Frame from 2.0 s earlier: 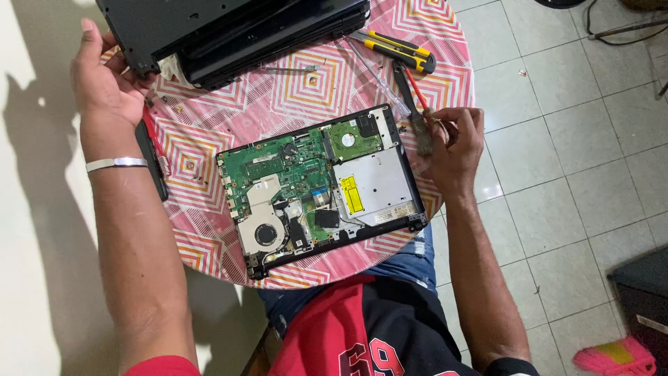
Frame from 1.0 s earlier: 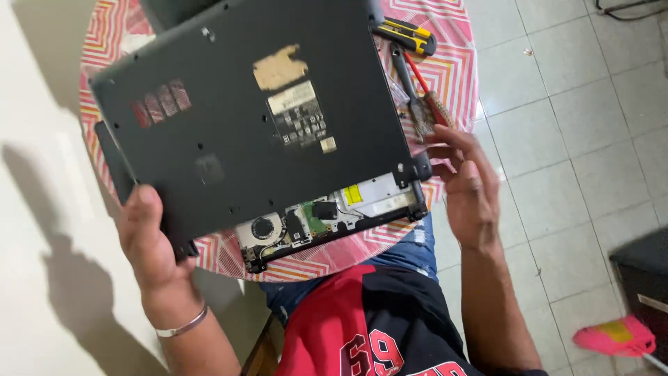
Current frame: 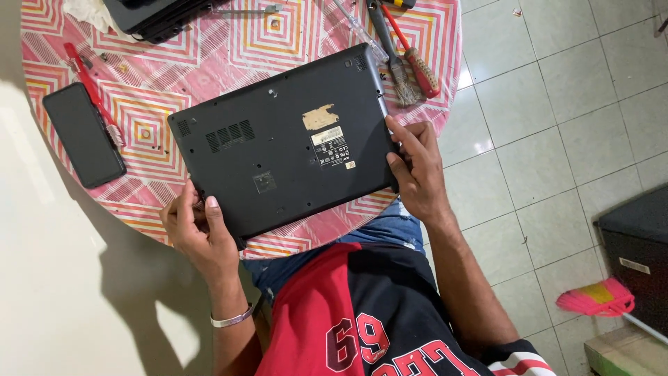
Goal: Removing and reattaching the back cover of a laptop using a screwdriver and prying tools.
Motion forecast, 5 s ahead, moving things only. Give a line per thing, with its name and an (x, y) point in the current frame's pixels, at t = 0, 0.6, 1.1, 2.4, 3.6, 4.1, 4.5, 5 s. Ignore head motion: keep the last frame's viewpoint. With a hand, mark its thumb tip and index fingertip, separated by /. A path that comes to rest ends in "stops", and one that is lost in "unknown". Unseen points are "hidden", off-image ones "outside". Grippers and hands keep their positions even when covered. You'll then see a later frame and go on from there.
black laptop back cover: (284, 144) (289, 141) (281, 142) (268, 139) (266, 146) (269, 145) (263, 149) (270, 150)
left hand: (206, 199)/(190, 181) (205, 159)/(183, 128) (189, 149)/(169, 123) (187, 188)/(176, 187) (180, 179)/(166, 174) (286, 142)/(282, 109) (289, 143)/(286, 111) (294, 145)/(289, 116)
right hand: (394, 150)/(388, 117) (382, 140)/(385, 95) (350, 131)/(363, 84) (335, 126)/(347, 76) (342, 135)/(359, 87) (343, 132)/(357, 88) (374, 118)/(364, 92) (390, 61)/(397, 49)

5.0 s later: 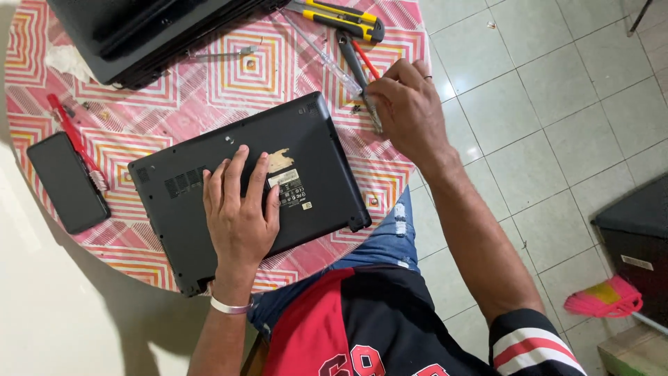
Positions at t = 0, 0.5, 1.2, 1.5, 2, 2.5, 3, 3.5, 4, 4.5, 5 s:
black laptop back cover: (248, 190) (251, 182) (249, 177) (248, 176) (248, 173) (250, 173) (246, 178) (249, 174) (248, 175) (253, 185) (230, 198)
left hand: (273, 183)/(265, 156) (275, 181)/(267, 155) (274, 179)/(267, 155) (274, 177)/(266, 154) (273, 175)/(266, 153) (273, 176)/(267, 152) (271, 178)/(266, 154) (308, 202)/(295, 173) (321, 213)/(299, 171) (306, 204)/(289, 173) (189, 287)/(155, 238)
right hand: (362, 97)/(368, 84) (346, 104)/(354, 101) (350, 112)/(364, 103) (356, 122)/(359, 115) (378, 121)/(387, 110) (367, 133)/(378, 119) (357, 131)/(358, 125) (356, 220)/(360, 193) (356, 221)/(363, 195) (358, 226)/(362, 197) (293, 224)/(282, 171)

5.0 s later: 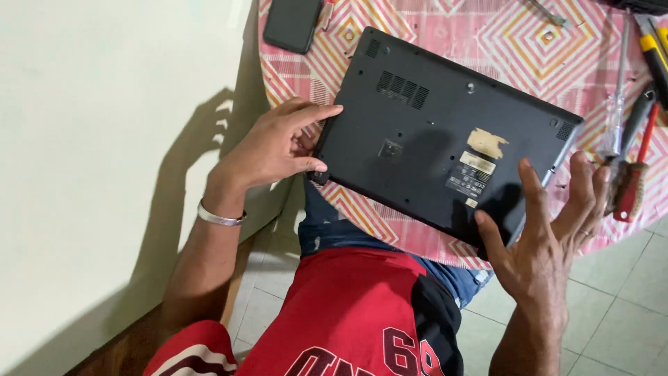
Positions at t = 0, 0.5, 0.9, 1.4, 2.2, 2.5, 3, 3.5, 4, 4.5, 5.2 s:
black laptop back cover: (444, 141) (422, 125) (416, 126) (409, 120) (382, 114) (382, 117) (380, 112) (395, 118) (401, 114) (398, 112) (395, 116)
left hand: (322, 172)/(339, 109) (323, 168)/(331, 120) (321, 165)/(322, 115) (322, 167)/(312, 111) (305, 169)/(278, 119) (288, 138)/(273, 110) (280, 145)/(281, 125) (305, 170)/(301, 142) (310, 174)/(304, 144) stops
right hand: (476, 214)/(520, 164) (445, 164)/(478, 120) (446, 165)/(506, 115) (444, 166)/(500, 112) (423, 211)/(437, 162) (454, 208)/(460, 149) (429, 207)/(440, 160) (403, 212)/(417, 169) (396, 209)/(414, 159) (391, 209)/(411, 155) (392, 212)/(412, 157)

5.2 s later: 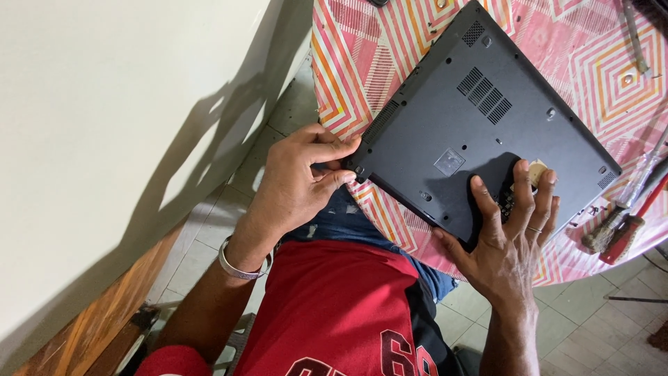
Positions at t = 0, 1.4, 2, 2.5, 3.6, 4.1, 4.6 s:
left hand: (354, 178)/(359, 140) (356, 171)/(357, 142) (354, 171)/(365, 132) (357, 173)/(365, 126) (375, 171)/(378, 103) (379, 172)/(377, 104) (379, 173)/(372, 125)
right hand: (437, 235)/(475, 180) (438, 233)/(474, 180) (439, 233)/(475, 179) (440, 233)/(476, 176) (446, 232)/(486, 176) (482, 234)/(532, 188) (478, 245)/(526, 200)

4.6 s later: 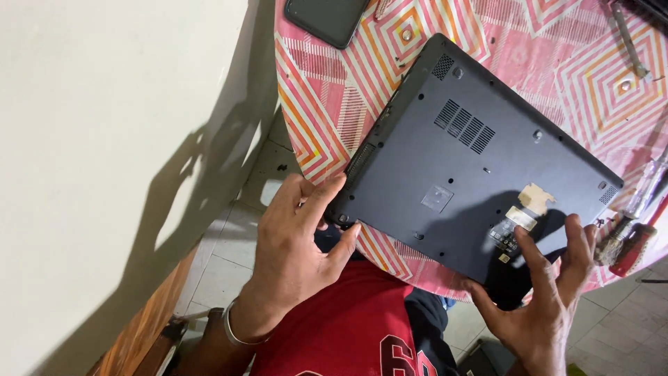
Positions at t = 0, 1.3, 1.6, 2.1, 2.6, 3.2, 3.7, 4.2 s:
black laptop back cover: (472, 169) (534, 166) (534, 164) (482, 196) (475, 187) (476, 183) (498, 192) (538, 219)
left hand: (356, 222)/(342, 178) (385, 141)/(408, 100) (384, 147)/(395, 104) (332, 246)/(338, 203) (326, 225)/(333, 195) (335, 229)/(338, 191) (343, 221)/(353, 179) (457, 160)/(467, 108)
right hand: (470, 278)/(516, 232) (522, 254)/(544, 240) (529, 258)/(544, 240) (494, 300)/(507, 283) (484, 290)/(498, 266) (501, 299)/(504, 270) (506, 304)/(541, 268) (588, 302)/(633, 270)

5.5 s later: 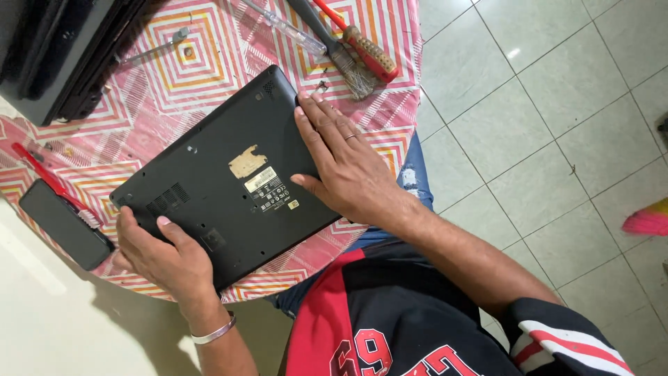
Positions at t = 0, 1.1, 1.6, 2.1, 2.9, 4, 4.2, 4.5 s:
black laptop back cover: (230, 183) (218, 159) (213, 174) (239, 177) (231, 214) (223, 211) (229, 204) (223, 212)
left hand: (159, 223)/(127, 209) (163, 191)/(111, 184) (162, 197)/(107, 192) (329, 209)/(291, 150) (305, 226)/(280, 201) (181, 302)/(180, 328) (180, 299)/(169, 290) (177, 294)/(188, 303)
right hand: (289, 177)/(296, 112) (310, 148)/(291, 113) (302, 159)/(303, 120) (354, 214)/(349, 183) (354, 241)/(355, 209) (341, 217)/(347, 175) (347, 212)/(350, 181) (335, 208)/(342, 177)

